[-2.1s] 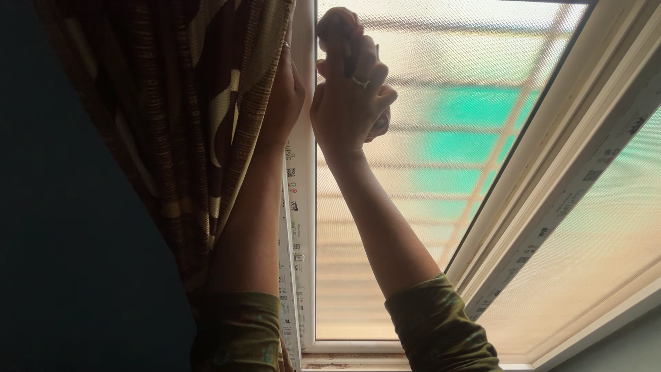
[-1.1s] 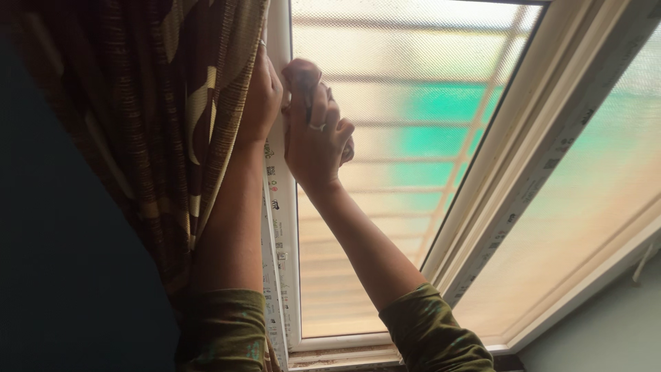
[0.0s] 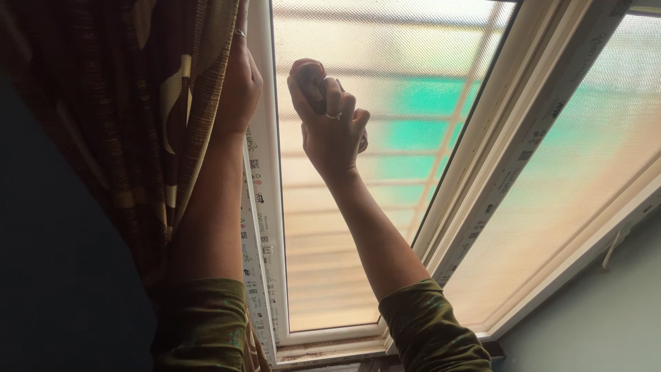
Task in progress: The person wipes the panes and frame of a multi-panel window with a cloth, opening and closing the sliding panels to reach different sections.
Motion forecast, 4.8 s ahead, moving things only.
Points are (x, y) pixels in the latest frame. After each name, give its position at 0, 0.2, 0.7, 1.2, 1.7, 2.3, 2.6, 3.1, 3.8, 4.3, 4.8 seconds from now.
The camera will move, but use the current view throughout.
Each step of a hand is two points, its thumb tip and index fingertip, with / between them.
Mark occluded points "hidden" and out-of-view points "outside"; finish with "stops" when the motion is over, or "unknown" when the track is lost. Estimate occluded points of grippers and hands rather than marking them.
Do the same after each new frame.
crumpled brown cloth: (320, 93) (326, 91) (352, 86) (380, 90) (407, 89) (430, 90) (442, 89) (461, 89) (472, 77) (478, 54) (475, 55)
right hand: (309, 110)/(293, 78) (315, 108)/(301, 77) (335, 101)/(327, 73) (364, 108)/(358, 78) (390, 109)/(388, 78) (412, 107)/(416, 75) (426, 103)/(433, 72) (448, 100)/(457, 71) (464, 84)/(473, 54) (484, 45)/(501, 8) (467, 65)/(485, 27)

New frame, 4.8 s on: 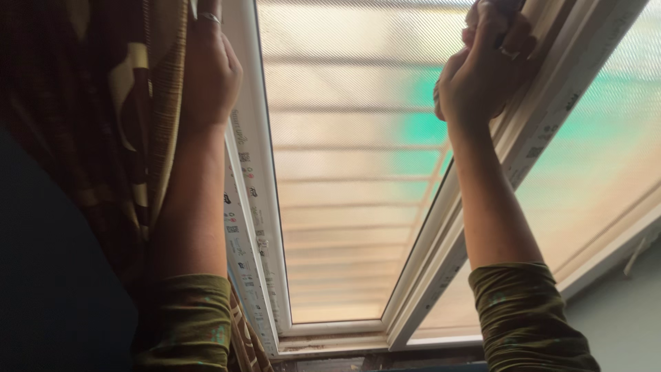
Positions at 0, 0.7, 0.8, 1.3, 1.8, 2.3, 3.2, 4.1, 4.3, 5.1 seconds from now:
crumpled brown cloth: (480, 41) (457, 104) (455, 110) (455, 115) (387, 106) (302, 122) (467, 61) (333, 71) (365, 58) (481, 43)
left hand: (208, 28)/outside (197, 20)/outside (195, 21)/outside (192, 21)/outside (199, 29)/outside (188, 27)/outside (194, 29)/outside (197, 34)/outside (197, 30)/outside (210, 30)/outside
right hand: (471, 53)/(491, 8) (441, 118)/(455, 84) (439, 124)/(452, 91) (441, 128)/(451, 99) (357, 107)/(368, 88) (286, 126)/(262, 115) (458, 50)/(473, 23) (312, 73)/(288, 51) (346, 68)/(336, 30) (487, 38)/outside

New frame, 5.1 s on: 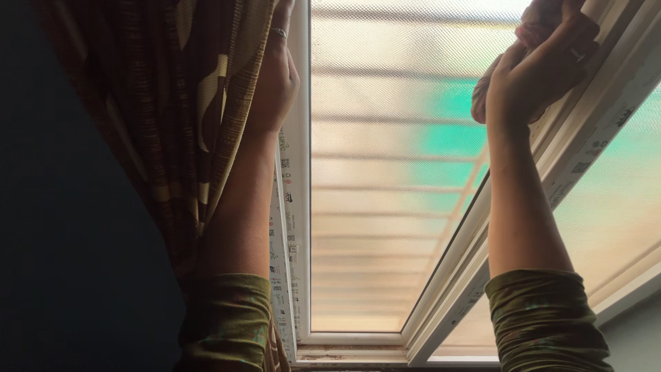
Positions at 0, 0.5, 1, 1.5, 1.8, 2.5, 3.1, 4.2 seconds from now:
crumpled brown cloth: (525, 50) (485, 46) (436, 42) (401, 41) (380, 42) (348, 44) (341, 48) (348, 149)
left hand: (277, 35)/outside (280, 33)/outside (279, 36)/outside (284, 41)/(279, 3) (276, 46)/(267, 30) (275, 54)/(263, 49) (282, 43)/(276, 29) (273, 38)/outside
right hand: (530, 45)/(575, 9) (479, 39)/(512, 3) (417, 37)/outside (377, 32)/outside (355, 37)/outside (317, 34)/outside (311, 39)/(305, 5) (317, 163)/(308, 164)

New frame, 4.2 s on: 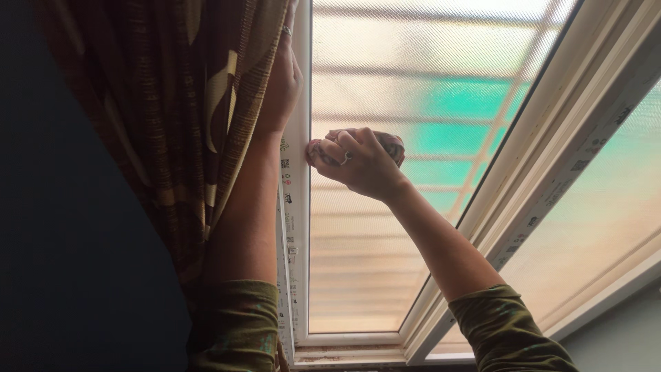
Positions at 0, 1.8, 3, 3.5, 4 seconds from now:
crumpled brown cloth: (356, 148) (365, 40) (431, 95) (447, 80) (462, 65)
left hand: (285, 35)/outside (251, 42)/(261, 11) (251, 49)/(255, 31) (247, 49)/(251, 32) (229, 44)/(233, 47)
right hand: (325, 162)/(317, 163) (352, 30)/(358, 43) (398, 111)/(399, 99) unknown

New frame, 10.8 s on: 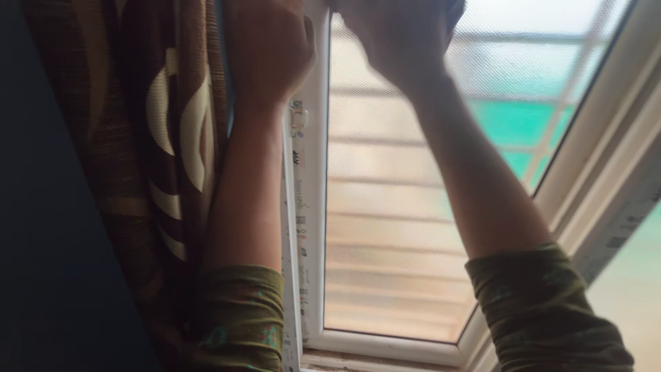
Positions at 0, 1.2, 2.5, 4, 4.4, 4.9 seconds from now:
crumpled brown cloth: (403, 8) (403, 92) (453, 33) (494, 49) (496, 81) hidden
left hand: (291, 12)/outside (297, 75)/(303, 32) (307, 83)/(291, 40) (296, 75)/(280, 47) (296, 69)/(282, 44) (296, 71)/(280, 51)
right hand: (353, 16)/(363, 9) (378, 113)/(369, 111) (467, 43)/(436, 36) (501, 82)/(473, 71) (497, 106)/(454, 97) unknown

